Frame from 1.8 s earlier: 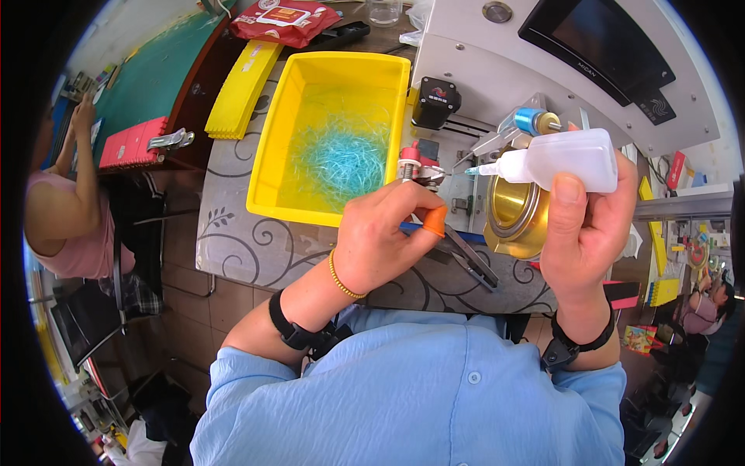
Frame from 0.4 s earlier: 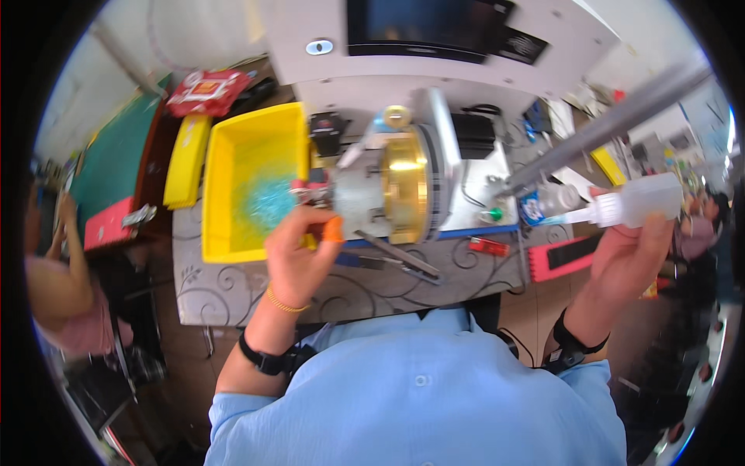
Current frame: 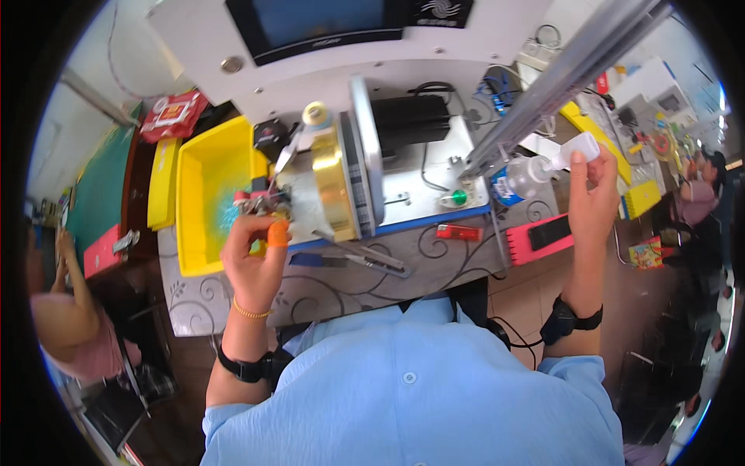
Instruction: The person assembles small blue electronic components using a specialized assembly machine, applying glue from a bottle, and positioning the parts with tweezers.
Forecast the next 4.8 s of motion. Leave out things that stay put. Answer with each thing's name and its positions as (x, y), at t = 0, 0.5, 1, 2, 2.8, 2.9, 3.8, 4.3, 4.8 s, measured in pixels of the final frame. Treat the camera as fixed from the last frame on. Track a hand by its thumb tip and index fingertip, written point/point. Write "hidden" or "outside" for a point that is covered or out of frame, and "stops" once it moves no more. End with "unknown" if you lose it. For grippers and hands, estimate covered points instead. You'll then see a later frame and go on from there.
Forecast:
translucent white glue bottle: (575, 151) (555, 163) stops
small steel ruler: (359, 249) (357, 246) (361, 253) (316, 235) (324, 231) (333, 236) (357, 249) stops
left hand: (280, 226)/(274, 225) (277, 227)/(277, 222) (286, 174)/(286, 172) (285, 163)/(288, 166) (281, 156)/(288, 157) (264, 150)/(274, 148) (235, 211)/(225, 186) (268, 222)/(257, 178) (448, 287)/(468, 209)
right hand: (582, 157)/(592, 149) (383, 264)/(386, 247) (381, 285)/(390, 274) (323, 248)/(317, 220) (324, 247)/(320, 218) (338, 269)/(334, 232) (300, 192)/(289, 184) (298, 184)/(294, 181) (564, 184)/(567, 161)

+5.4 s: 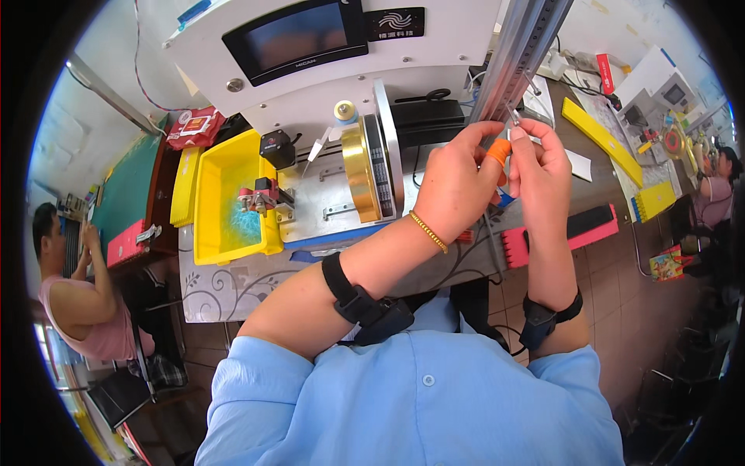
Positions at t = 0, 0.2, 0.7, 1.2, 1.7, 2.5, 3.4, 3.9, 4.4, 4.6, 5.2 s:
left hand: (502, 151)/(499, 134) (498, 146)/(497, 146) (496, 175)/(501, 184) (494, 185)/(499, 195) (490, 278)/(507, 243) (502, 270)/(510, 247) (504, 268)/(527, 241) (503, 273)/(526, 244) (501, 269)/(524, 241) (503, 268)/(525, 241) (507, 266)/(527, 241)
right hand: (518, 129)/(513, 127) (515, 130)/(511, 129) (540, 98)/(533, 100) (542, 100)/(529, 100) (711, 313)/(707, 302) (572, 251)/(573, 256) (535, 267)/(540, 266) (533, 268)/(535, 270) (532, 264)/(537, 264) stops

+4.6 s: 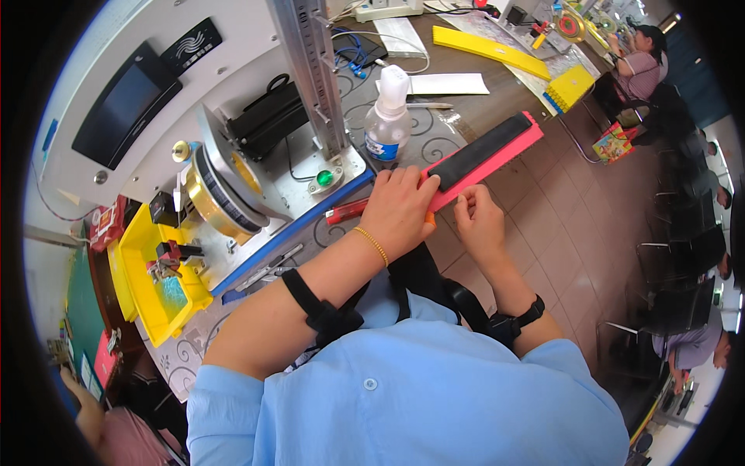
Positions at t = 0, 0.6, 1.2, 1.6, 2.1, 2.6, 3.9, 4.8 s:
left hand: (425, 218)/(435, 181) (428, 215)/(437, 180) (426, 217)/(435, 182) (426, 219)/(433, 182) (421, 215)/(432, 179) (428, 205)/(434, 168) (349, 140)/(374, 143) (292, 287)/(300, 280)
right hand: (458, 199)/(463, 197) (461, 198)/(467, 197) (462, 198)/(468, 197) (459, 199)/(464, 198) (507, 224)/(509, 222) (660, 336)/(666, 327) (372, 39)/(373, 48) (346, 127)/(339, 135)

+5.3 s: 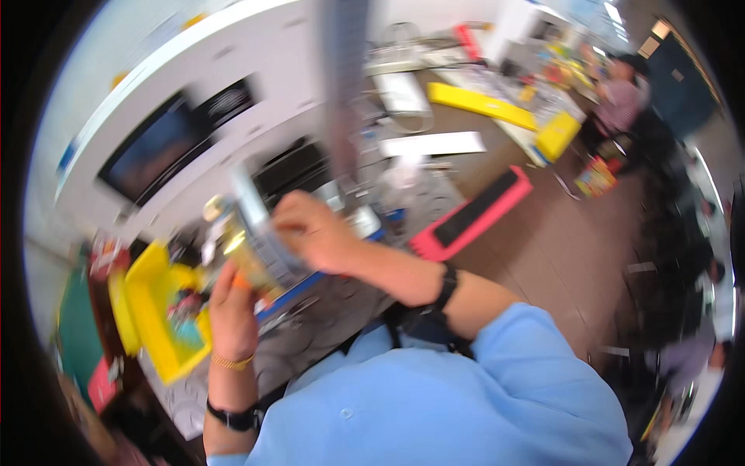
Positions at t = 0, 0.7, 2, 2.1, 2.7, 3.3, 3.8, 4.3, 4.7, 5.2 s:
left hand: (241, 269)/(251, 252) (208, 285)/(211, 275) (265, 326)/(267, 305) (260, 320)/(268, 298) (228, 268)/(241, 256) (233, 291)/(252, 272) (225, 267)/(235, 261) (211, 308)/(226, 292) (200, 321)/(211, 308) (205, 323)/(204, 320)
right hand: (274, 241)/(269, 232) (291, 236)/(301, 248) (203, 273)/(195, 262) (199, 259)/(191, 247) (202, 255)/(194, 242) (241, 286)/(229, 283) (234, 266)/(214, 256) (216, 295)/(210, 297) (257, 339)/(228, 332) (364, 301)/(355, 295)

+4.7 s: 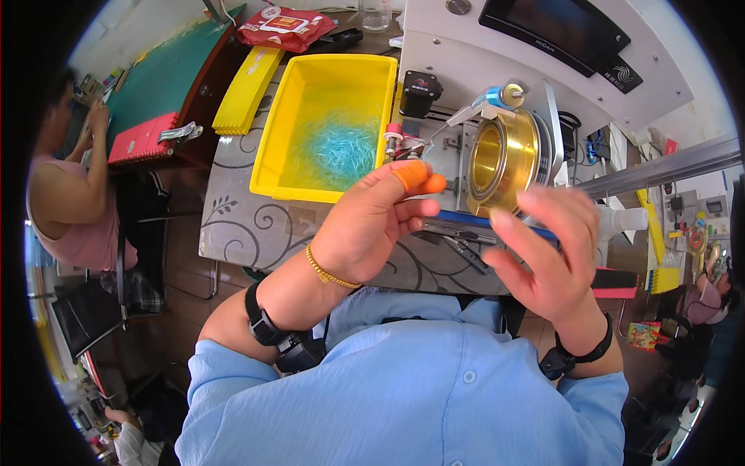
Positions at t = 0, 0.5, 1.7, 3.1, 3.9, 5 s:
translucent white glue bottle: (629, 219) (629, 219) (629, 219) (629, 219) (629, 219) (681, 257)
left hand: (410, 168)/(428, 168) (389, 172)/(389, 168) (338, 141)/(335, 118) (386, 168)/(384, 169) (388, 168)/(389, 172) (404, 178)/(403, 172)
right hand: (495, 245)/(502, 220) (510, 274)/(513, 265) (487, 257)/(496, 256) (517, 343)/(522, 337) (522, 328)/(514, 333) (686, 263)/(684, 245)

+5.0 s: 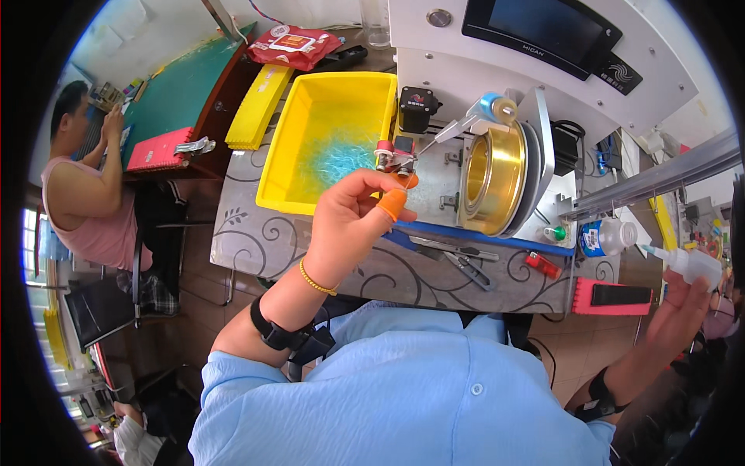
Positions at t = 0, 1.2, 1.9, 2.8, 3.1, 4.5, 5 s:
translucent white glue bottle: (691, 266) (504, 104) (500, 121) (531, 126) (531, 125) (635, 222) (635, 222)
left hand: (396, 194)/(396, 188) (411, 210)/(410, 201) (414, 213)/(413, 200) (413, 208)/(412, 200) (413, 206)/(411, 200) (398, 204)/(398, 197) (407, 146)/(409, 137)
right hand: (698, 272)/(695, 252) (512, 114)/(514, 80) (494, 135)/(512, 100) (519, 131)/(528, 106) (516, 130)/(525, 103) (501, 282)/(507, 266) (471, 275)/(471, 259)

